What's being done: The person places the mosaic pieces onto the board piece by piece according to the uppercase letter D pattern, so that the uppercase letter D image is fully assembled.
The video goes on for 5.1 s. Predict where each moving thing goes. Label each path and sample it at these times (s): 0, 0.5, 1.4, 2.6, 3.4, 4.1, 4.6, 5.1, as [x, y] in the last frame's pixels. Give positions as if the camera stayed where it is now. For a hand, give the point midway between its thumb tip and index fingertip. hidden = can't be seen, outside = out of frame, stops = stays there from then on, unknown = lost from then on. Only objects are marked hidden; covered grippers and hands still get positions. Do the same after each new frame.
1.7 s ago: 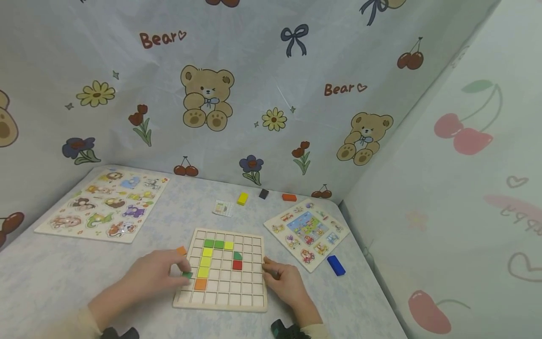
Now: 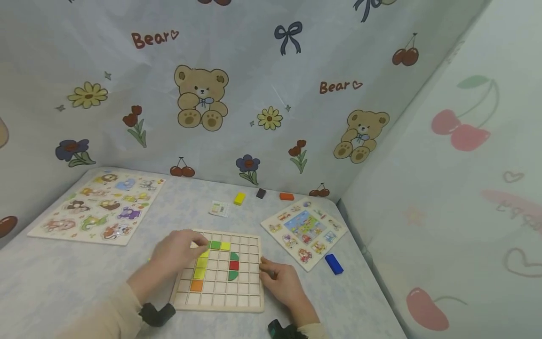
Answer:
yellow quarter-circle mosaic piece: [153, 262] [153, 262] [155, 262] [199, 267] [221, 285] stops
left hand: [210, 251] [169, 249] [159, 265] [204, 267] [224, 289] [224, 286] [179, 257] [178, 256]

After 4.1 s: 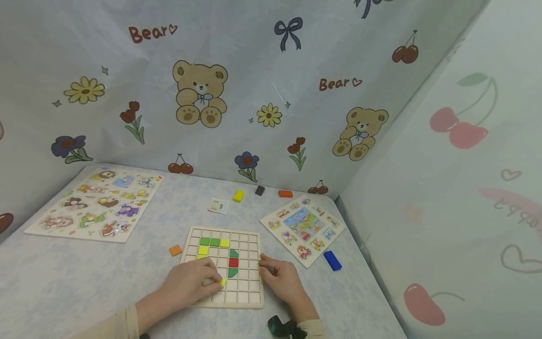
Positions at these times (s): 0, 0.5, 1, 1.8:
orange square mosaic piece: [175, 250] [177, 250] [177, 250] [209, 283]
left hand: [224, 284] [178, 255] [178, 254] [212, 287]

